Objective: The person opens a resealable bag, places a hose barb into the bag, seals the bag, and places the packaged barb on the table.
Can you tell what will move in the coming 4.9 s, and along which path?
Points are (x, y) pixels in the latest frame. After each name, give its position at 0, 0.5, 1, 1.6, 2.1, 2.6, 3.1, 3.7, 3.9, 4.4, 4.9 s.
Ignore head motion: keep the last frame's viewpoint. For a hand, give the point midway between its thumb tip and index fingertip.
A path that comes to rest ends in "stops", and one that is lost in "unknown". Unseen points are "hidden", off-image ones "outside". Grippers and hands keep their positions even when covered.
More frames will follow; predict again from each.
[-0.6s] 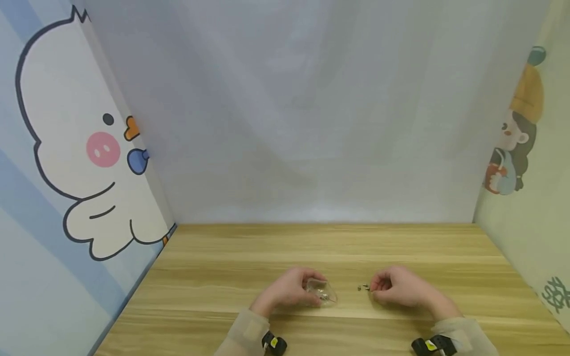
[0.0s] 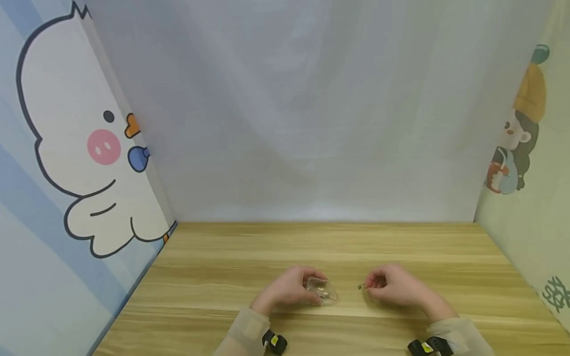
small metal hose barb: (366, 288) (346, 289) (332, 289) (328, 291) (327, 291) (327, 290) hidden hidden hidden hidden hidden
right hand: (359, 285) (340, 284) (327, 284) (323, 286) (323, 285) (324, 283) (325, 283) (337, 279) (344, 277) (355, 277) (360, 282)

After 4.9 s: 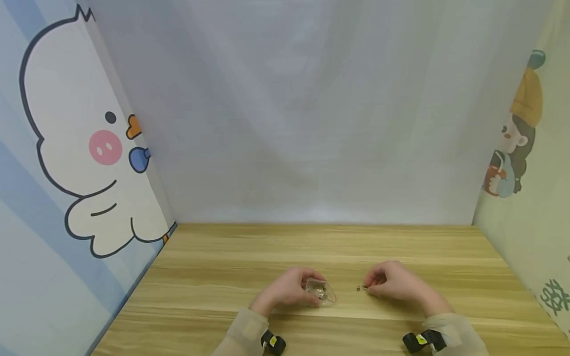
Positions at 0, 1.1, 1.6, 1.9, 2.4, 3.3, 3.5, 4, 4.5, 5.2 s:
small metal hose barb: (367, 289) (368, 290) (367, 289) (366, 290) (367, 290) (366, 290) (366, 290) (367, 290) (366, 290) (356, 292)

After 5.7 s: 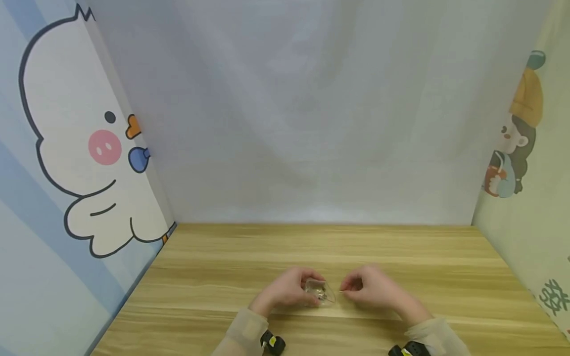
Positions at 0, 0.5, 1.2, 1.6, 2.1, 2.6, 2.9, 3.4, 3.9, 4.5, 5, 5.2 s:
small metal hose barb: (341, 292) (331, 294) (326, 292) (324, 292) (325, 291) hidden hidden hidden hidden hidden hidden hidden
right hand: (336, 287) (326, 290) (320, 287) (319, 286) (321, 285) (324, 284) (328, 280) (335, 276) (344, 271) (351, 273) (353, 279) (354, 280)

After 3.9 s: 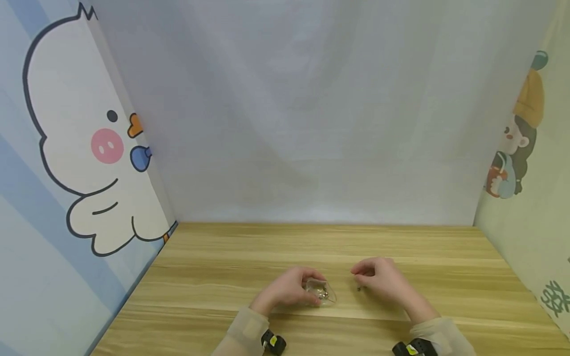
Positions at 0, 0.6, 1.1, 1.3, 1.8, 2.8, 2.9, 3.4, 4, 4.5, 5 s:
small metal hose barb: hidden (363, 285) (363, 285) (363, 286) (363, 285) (363, 286) (363, 286) (363, 287) (363, 286) (358, 284) (344, 287)
right hand: (345, 271) (352, 273) (355, 280) (355, 280) (355, 282) (355, 282) (355, 282) (355, 282) (355, 282) (350, 280) (338, 281)

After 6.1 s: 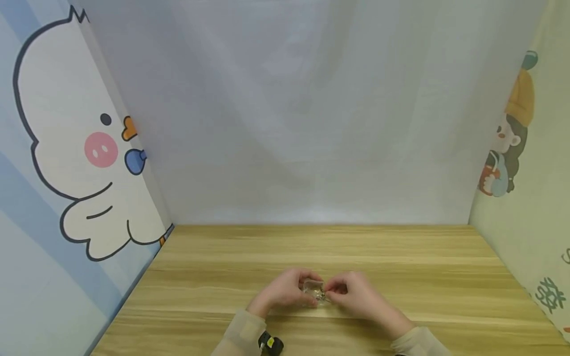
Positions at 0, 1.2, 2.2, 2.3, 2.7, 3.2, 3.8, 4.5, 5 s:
right hand: (320, 287) (322, 286) (335, 274) (336, 273) (340, 275) (342, 280) (344, 283) stops

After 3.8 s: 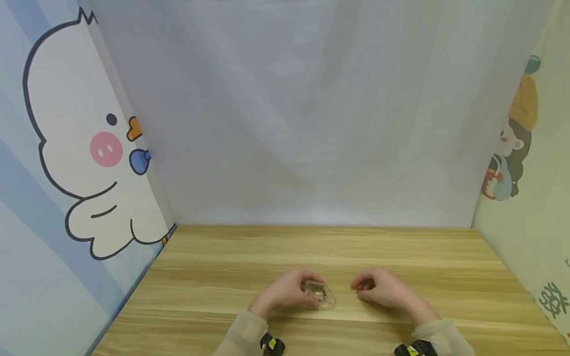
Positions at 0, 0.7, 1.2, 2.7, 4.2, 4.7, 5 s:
small metal hose barb: (357, 292) (357, 293) (357, 294) (357, 294) (336, 290) (331, 291) (330, 290)
right hand: (347, 286) (349, 288) (349, 289) (350, 290) (331, 286) (326, 287) (325, 287)

